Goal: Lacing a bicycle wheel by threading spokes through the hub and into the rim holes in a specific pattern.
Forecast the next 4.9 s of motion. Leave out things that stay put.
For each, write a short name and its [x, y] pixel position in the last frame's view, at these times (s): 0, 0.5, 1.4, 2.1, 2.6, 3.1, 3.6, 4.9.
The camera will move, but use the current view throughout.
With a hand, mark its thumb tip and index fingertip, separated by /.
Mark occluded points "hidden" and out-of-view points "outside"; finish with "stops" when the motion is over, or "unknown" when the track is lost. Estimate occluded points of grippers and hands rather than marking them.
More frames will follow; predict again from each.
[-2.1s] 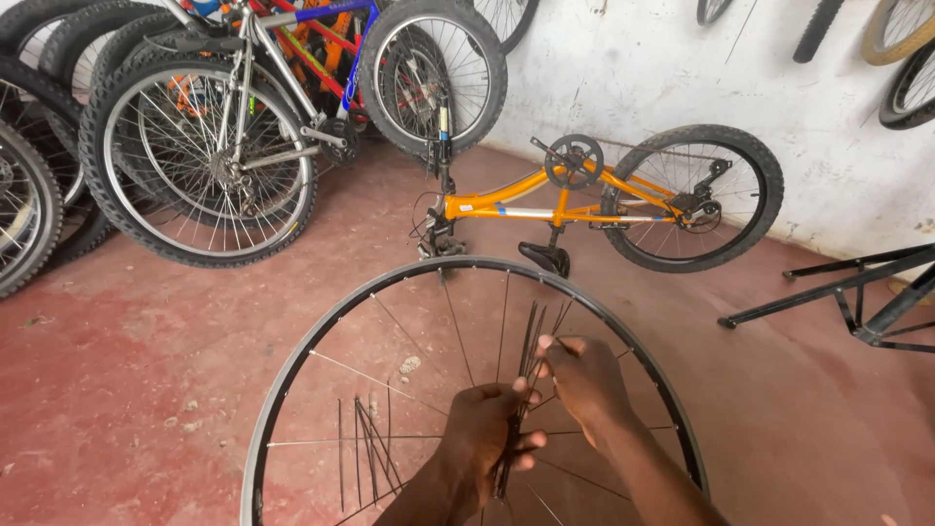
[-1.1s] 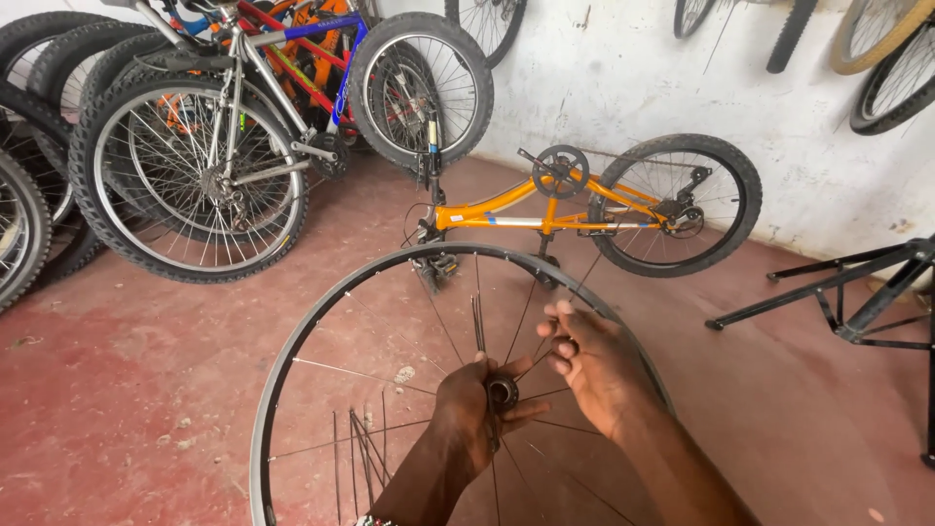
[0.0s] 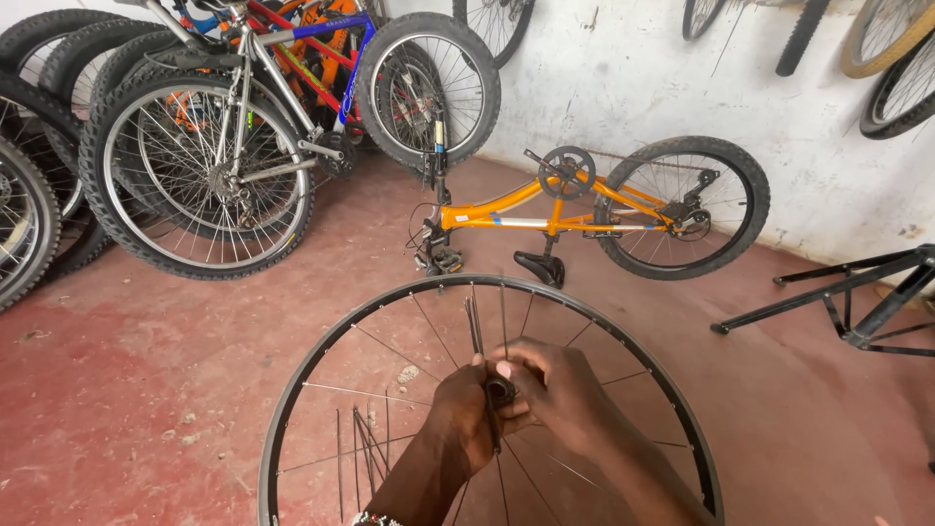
bicycle wheel rim with hub and spokes: [495, 400] [491, 402] [484, 404] [486, 408] [490, 409] [491, 412] [494, 415] [490, 421]
bundle of black spokes: [482, 368] [480, 372] [478, 379] [474, 383] [479, 385] [482, 391] [488, 387] [482, 397]
single black spoke: [505, 345] [520, 357] [537, 364] [565, 326] [607, 314] [584, 295] [491, 352] [535, 379]
left hand: [474, 358]/[520, 365] [473, 359]/[510, 372] [470, 365]/[491, 375] [466, 371]/[497, 377] [469, 375]/[494, 380] [472, 380]/[517, 386] [485, 380]/[509, 388] [474, 386]/[507, 397]
right hand: [507, 373]/[492, 371] [518, 373]/[506, 354] [538, 351]/[535, 366] [573, 323]/[558, 316] [648, 275]/[619, 297] [578, 294]/[557, 323] [495, 364]/[491, 376] [525, 394]/[523, 403]

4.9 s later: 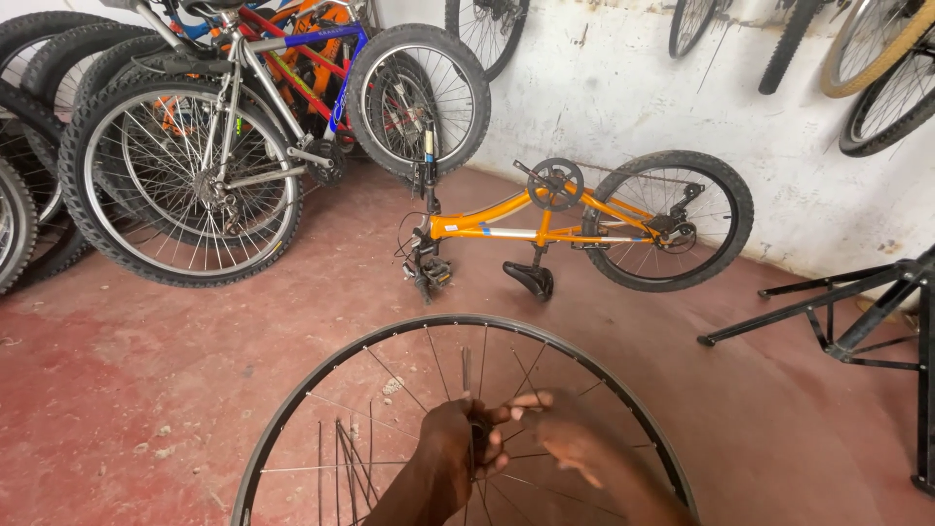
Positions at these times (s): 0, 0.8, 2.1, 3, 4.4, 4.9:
bundle of black spokes: [469, 409] [464, 402] [456, 413] [469, 417] [499, 408] [478, 407]
single black spoke: [523, 392] [511, 408] [570, 371] [527, 355] hidden hidden
left hand: [461, 398]/[494, 410] [453, 392]/[488, 404] [450, 401]/[490, 412] [462, 404]/[498, 417] [497, 395]/[516, 415] [467, 394]/[496, 409]
right hand: [513, 406]/[510, 415] [504, 442]/[498, 439] [568, 355]/[553, 408] [510, 358]/[507, 381] [501, 387]/[502, 394] [555, 351]/[548, 362]

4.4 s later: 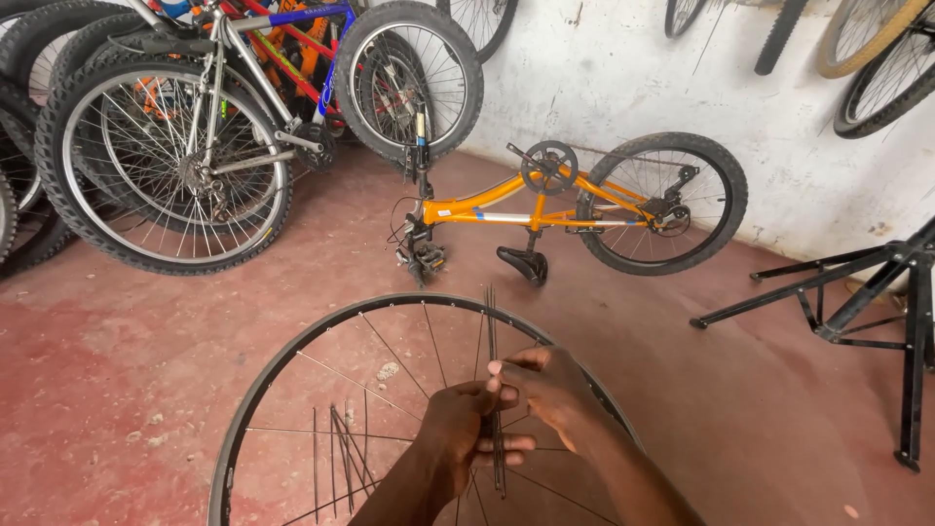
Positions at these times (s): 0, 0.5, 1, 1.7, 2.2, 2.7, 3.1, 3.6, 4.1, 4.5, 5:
bicycle wheel rim with hub and spokes: [467, 434] [474, 425] [474, 423] [473, 424] [475, 424] [477, 421] [475, 425] [474, 423] [474, 431] [473, 431] [478, 419]
bundle of black spokes: [495, 392] [474, 391] [467, 395] [472, 398] [472, 394] [477, 388] [476, 390] [478, 386] [494, 395] [492, 395] [501, 389]
single black spoke: hidden [549, 359] [535, 346] [565, 310] [498, 345] [500, 336] [473, 361] hidden hidden hidden hidden
left hand: [493, 379]/[512, 399] [463, 378]/[492, 393] [454, 383]/[484, 395] [461, 384]/[487, 400] [465, 378]/[500, 392] [468, 373]/[501, 391] [476, 381]/[506, 389] [473, 381]/[499, 388] [493, 380]/[514, 406] [490, 379]/[512, 407] [477, 370]/[504, 382]
right hand: [497, 371]/[497, 379] [551, 335]/[544, 347] [550, 341]/[530, 340] [546, 308]/[527, 353] [494, 340]/[496, 384] [506, 329]/[488, 363] [467, 376]/[475, 395] [489, 393]/[472, 359] [499, 372]/[499, 383] [512, 377]/[503, 353] [526, 373]/[520, 362]

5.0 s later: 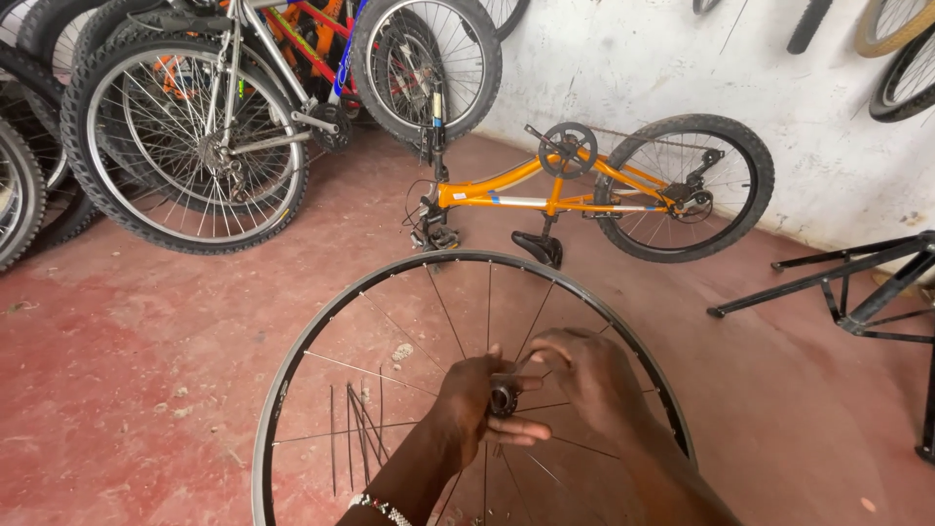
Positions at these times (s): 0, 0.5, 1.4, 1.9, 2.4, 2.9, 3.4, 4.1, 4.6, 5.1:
bicycle wheel rim with hub and spokes: [495, 402] [468, 390] [467, 360] [499, 362] stops
bundle of black spokes: [519, 373] [589, 316] [571, 327] [571, 315] [590, 284] [554, 302] [533, 315] [581, 296] [601, 302] [572, 289]
left hand: [494, 353]/[521, 367] [488, 398]/[489, 379] [479, 375]/[477, 347] [506, 373]/[491, 346] [501, 376]/[486, 355] [496, 375]/[483, 354] [489, 363]/[482, 348] [491, 366]/[488, 351] stops
right hand: [544, 358]/[538, 347] [591, 297]/[579, 322] [569, 300]/[561, 322] [566, 290]/[554, 304] [567, 284]/[554, 295] [531, 312]/[527, 311] [514, 342]/[509, 331] [583, 287]/[568, 310] [589, 287]/[569, 307] [561, 300]/[543, 312]

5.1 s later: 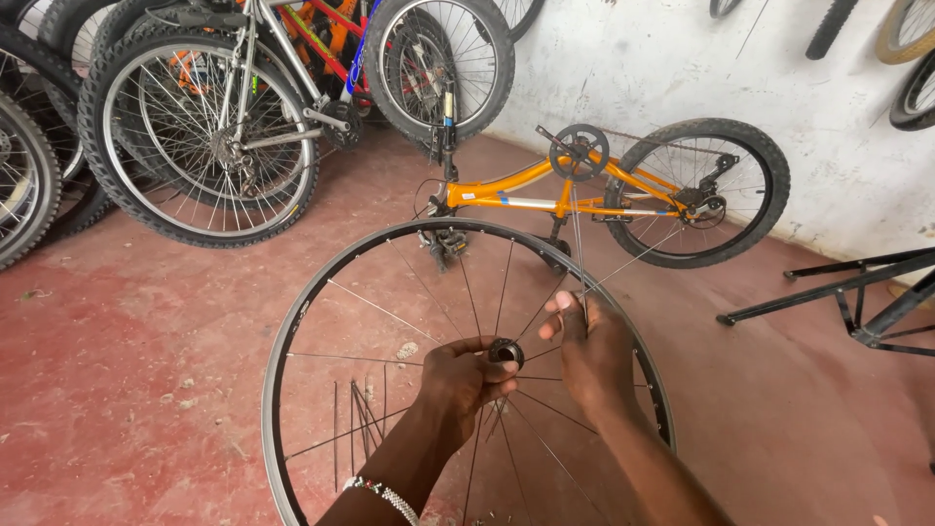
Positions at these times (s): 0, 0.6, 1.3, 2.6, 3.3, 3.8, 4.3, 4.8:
bundle of black spokes: [581, 288] [578, 292] [602, 281] [585, 306] [601, 303] [591, 300] [540, 293] [525, 308]
right hand: [569, 298]/[550, 310] [562, 299]/[546, 310] [601, 278]/[572, 301] [570, 302]/[556, 313] [584, 305]/[574, 314] [587, 298]/[577, 315] [536, 301]/[530, 303] [521, 326]/[512, 323]

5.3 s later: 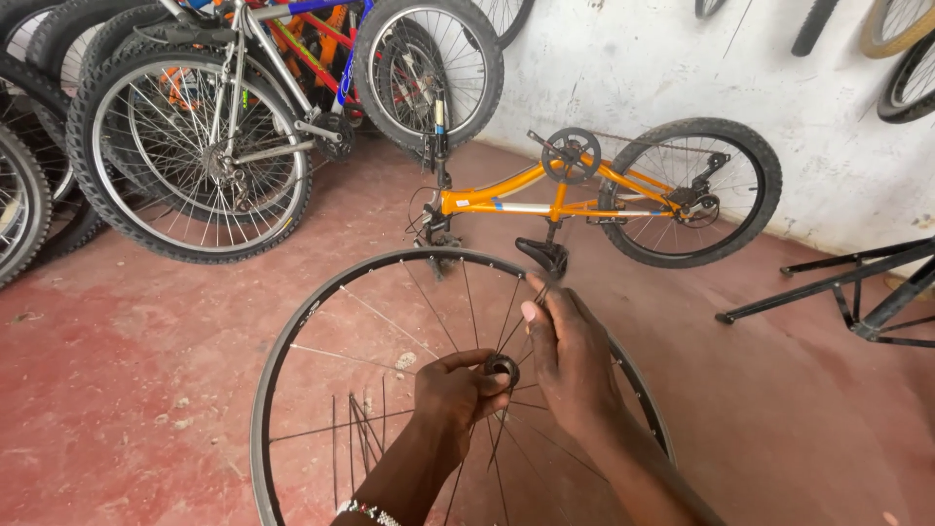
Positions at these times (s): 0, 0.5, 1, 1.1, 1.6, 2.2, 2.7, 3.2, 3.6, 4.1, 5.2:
bundle of black spokes: [535, 304] [548, 280] [519, 305] [513, 306] [517, 320] [542, 301] [571, 327] [576, 305] [579, 295] [570, 300] [514, 333]
right hand: [533, 310]/[528, 279] [551, 299]/[551, 265] [523, 310]/[515, 299] [516, 316]/[507, 303] [517, 332]/[513, 315] [536, 312]/[530, 286] [561, 289]/[533, 278] [575, 291]/[563, 290] [578, 298]/[569, 302] [571, 300]/[565, 303] [505, 330]/[508, 348]

